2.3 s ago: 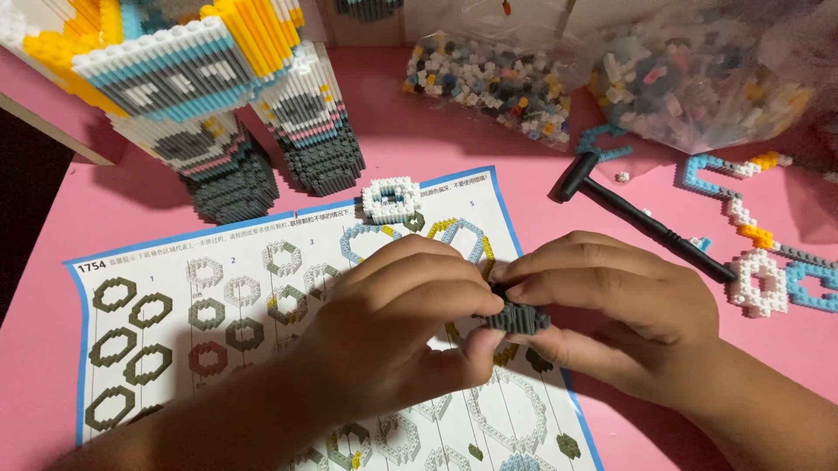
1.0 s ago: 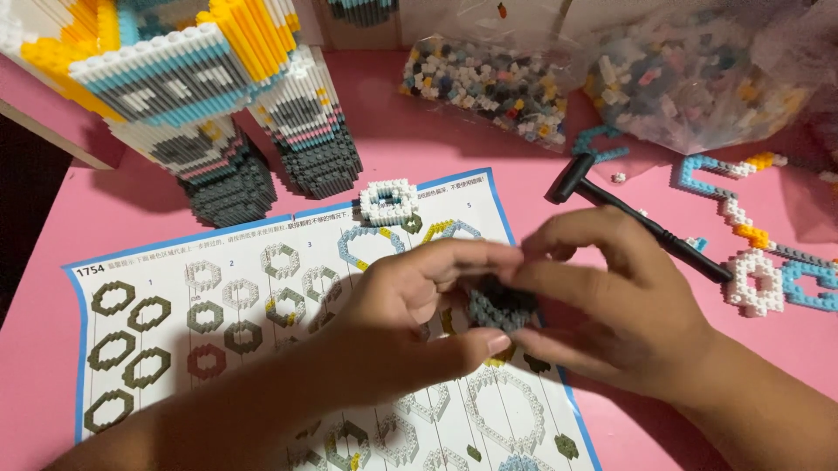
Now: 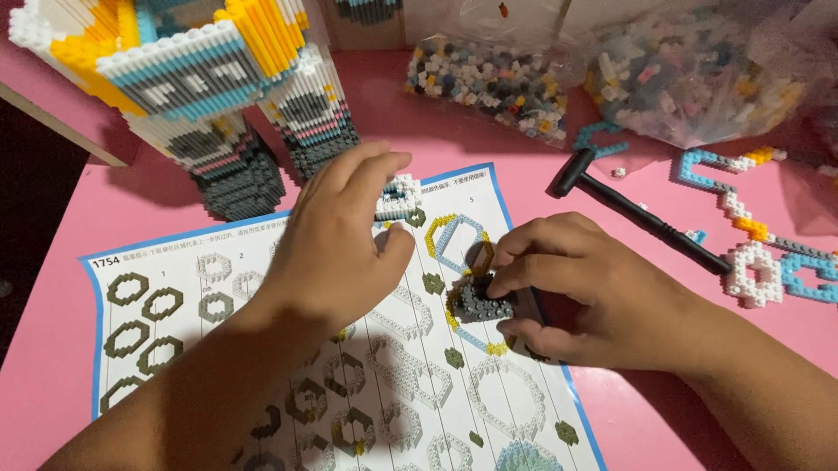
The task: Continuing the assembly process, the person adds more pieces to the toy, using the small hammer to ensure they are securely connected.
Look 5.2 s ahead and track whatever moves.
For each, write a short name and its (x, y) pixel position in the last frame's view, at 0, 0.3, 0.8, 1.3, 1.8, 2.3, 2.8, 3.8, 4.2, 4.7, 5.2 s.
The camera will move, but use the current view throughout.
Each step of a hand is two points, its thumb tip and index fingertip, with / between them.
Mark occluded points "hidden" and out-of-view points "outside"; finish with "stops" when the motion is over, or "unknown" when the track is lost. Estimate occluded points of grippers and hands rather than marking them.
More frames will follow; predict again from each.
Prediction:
dark gray block assembly: (481, 301) (484, 294) (480, 289) (533, 211) (524, 240) (520, 216) (541, 243) (586, 302) (542, 286) (495, 275) (489, 276)
white block ring: (397, 198) (397, 198) (411, 197) (432, 218) (531, 223) (524, 200) (525, 230) (526, 287) (471, 251) (418, 241) (393, 216)
paper instruction sheet: (338, 360) (338, 360) (338, 360) (338, 360) (338, 360) (348, 330) (411, 241) (468, 337) stops
left hand: (390, 225)/(405, 157) (411, 225)/(412, 155) (426, 210)/(429, 144) (453, 228)/(438, 133) (427, 395)/(456, 281) (184, 462)/(188, 419) outside/(31, 226) (373, 251)/(394, 217) (449, 258)/(460, 187) (452, 266)/(488, 188) (442, 235)/(449, 156)
right hand: (506, 329)/(491, 295) (519, 335)/(486, 254) (481, 333)/(456, 266) (541, 241)/(530, 187) (536, 265)/(511, 216) (533, 231)/(519, 194) (652, 134)/(639, 93) (593, 321)/(548, 294) (552, 306)/(508, 266) (506, 305)/(475, 257) (496, 313)/(473, 256)

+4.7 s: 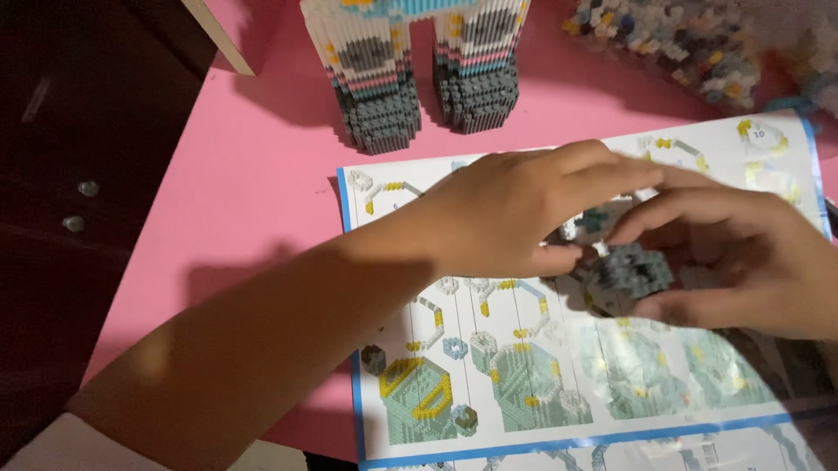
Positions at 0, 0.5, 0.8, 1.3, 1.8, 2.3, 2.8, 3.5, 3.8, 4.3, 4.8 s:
white block ring: (592, 224) (576, 186) (578, 183) (652, 140) (670, 170) (665, 172) (655, 173) (655, 175) (656, 168) (579, 166) hidden
blue and gray block ring: hidden hidden hidden (650, 145) (664, 176) (659, 179) (651, 179) (652, 178) (651, 177) (668, 186) (633, 199)
left hand: (573, 253)/(664, 169) (575, 216)/(609, 121) (572, 211)/(606, 115) (635, 188)/(653, 102) (660, 224)/(656, 144) (658, 216)/(653, 156) (644, 214)/(644, 153) (642, 215)/(648, 156) (636, 209)/(642, 145) (566, 188)/(590, 119) (590, 194)/(615, 133)
right hand: (639, 309)/(610, 248) (622, 316)/(605, 246) (631, 323)/(594, 208) (669, 207)/(660, 147) (655, 217)/(648, 170) (650, 212)/(640, 178) (643, 212)/(637, 185) (651, 203)/(627, 174) (658, 193)/(631, 161) (676, 218)/(678, 159) (655, 233)/(643, 164)

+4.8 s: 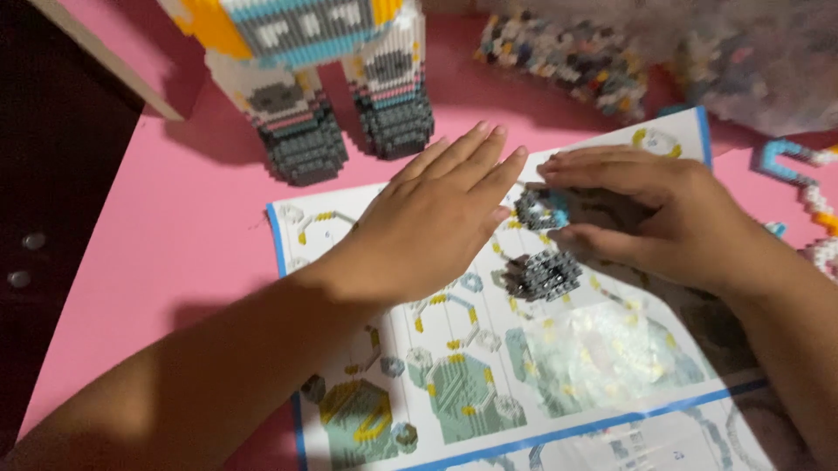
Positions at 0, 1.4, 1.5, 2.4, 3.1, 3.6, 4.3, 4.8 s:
dark gray block assembly: (546, 275) (546, 275) (546, 275) (556, 262) (553, 264) (555, 242) (566, 245) (569, 239)
blue and gray block ring: (543, 209) (567, 233) (566, 236) (545, 257) (544, 258) (541, 236) (560, 232) (558, 225)
left hand: (504, 208)/(522, 151) (531, 319)/(559, 236) (527, 308)/(554, 232) (526, 293)/(541, 208) (521, 288)/(542, 222) (524, 271)/(530, 242) (564, 284)/(559, 212) (562, 282)/(563, 203)
right hand: (566, 239)/(547, 178) (585, 256)/(543, 194) (583, 246)/(554, 196) (571, 292)/(553, 230) (567, 289)/(546, 232) (582, 288)/(553, 198) (560, 270)/(589, 218) (564, 264)/(591, 206)

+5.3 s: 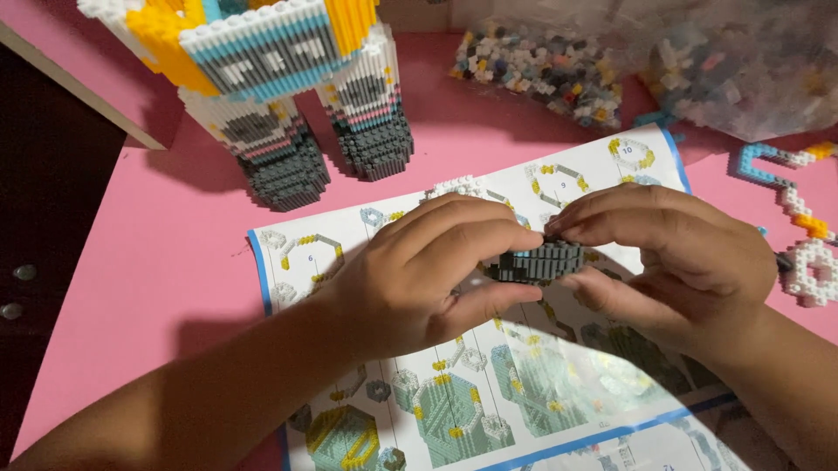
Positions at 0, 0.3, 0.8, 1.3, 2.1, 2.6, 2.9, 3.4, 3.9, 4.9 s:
dark gray block assembly: (541, 264) (543, 268) (547, 269) (540, 248) (538, 233) (541, 234) (544, 241) (548, 264) (551, 269) (537, 268)
blue and gray block ring: (526, 254) (528, 261) (534, 267) (530, 267) (526, 241) (522, 238) (527, 249) (522, 270) (523, 276) (525, 287)
left hand: (541, 297)/(527, 235) (543, 301)/(532, 242) (543, 294)/(537, 245) (530, 275)/(532, 238) (521, 258)/(528, 207) (515, 247)/(519, 206) (522, 263)/(531, 221) (531, 285)/(543, 251) (518, 292)/(523, 271) (550, 303)/(535, 251)
right hand: (571, 275)/(577, 239) (573, 281)/(579, 242) (563, 289)/(576, 251) (543, 312)/(562, 228) (564, 257)/(552, 211) (560, 258)/(554, 265) (558, 261)/(548, 268) (565, 287)/(568, 254) (560, 292)/(576, 243) (570, 273)/(554, 235)

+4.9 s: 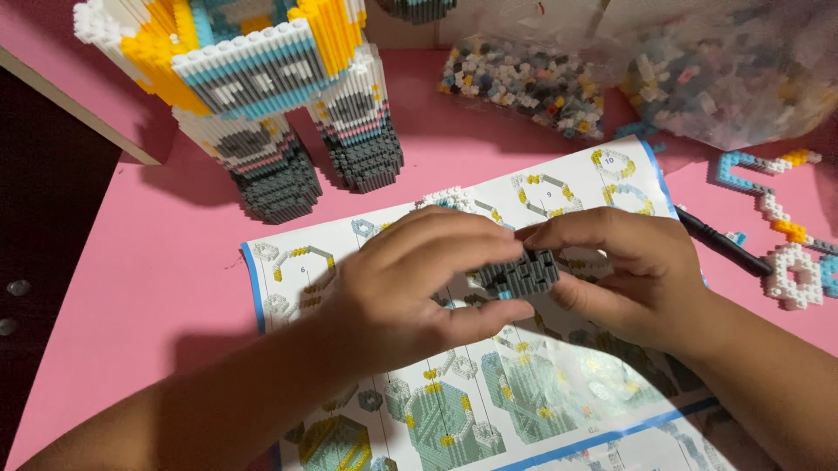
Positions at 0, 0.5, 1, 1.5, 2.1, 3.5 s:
left hand: (534, 306)/(516, 256) (507, 291)/(514, 262) (510, 288)/(499, 269) (509, 292)/(503, 272) (516, 292)/(501, 268) (474, 257)/(484, 204)
right hand: (555, 277)/(538, 240) (549, 288)/(542, 246) (548, 271)/(540, 242) (535, 284)/(545, 254) (541, 280)/(543, 251) (521, 272)/(509, 256)

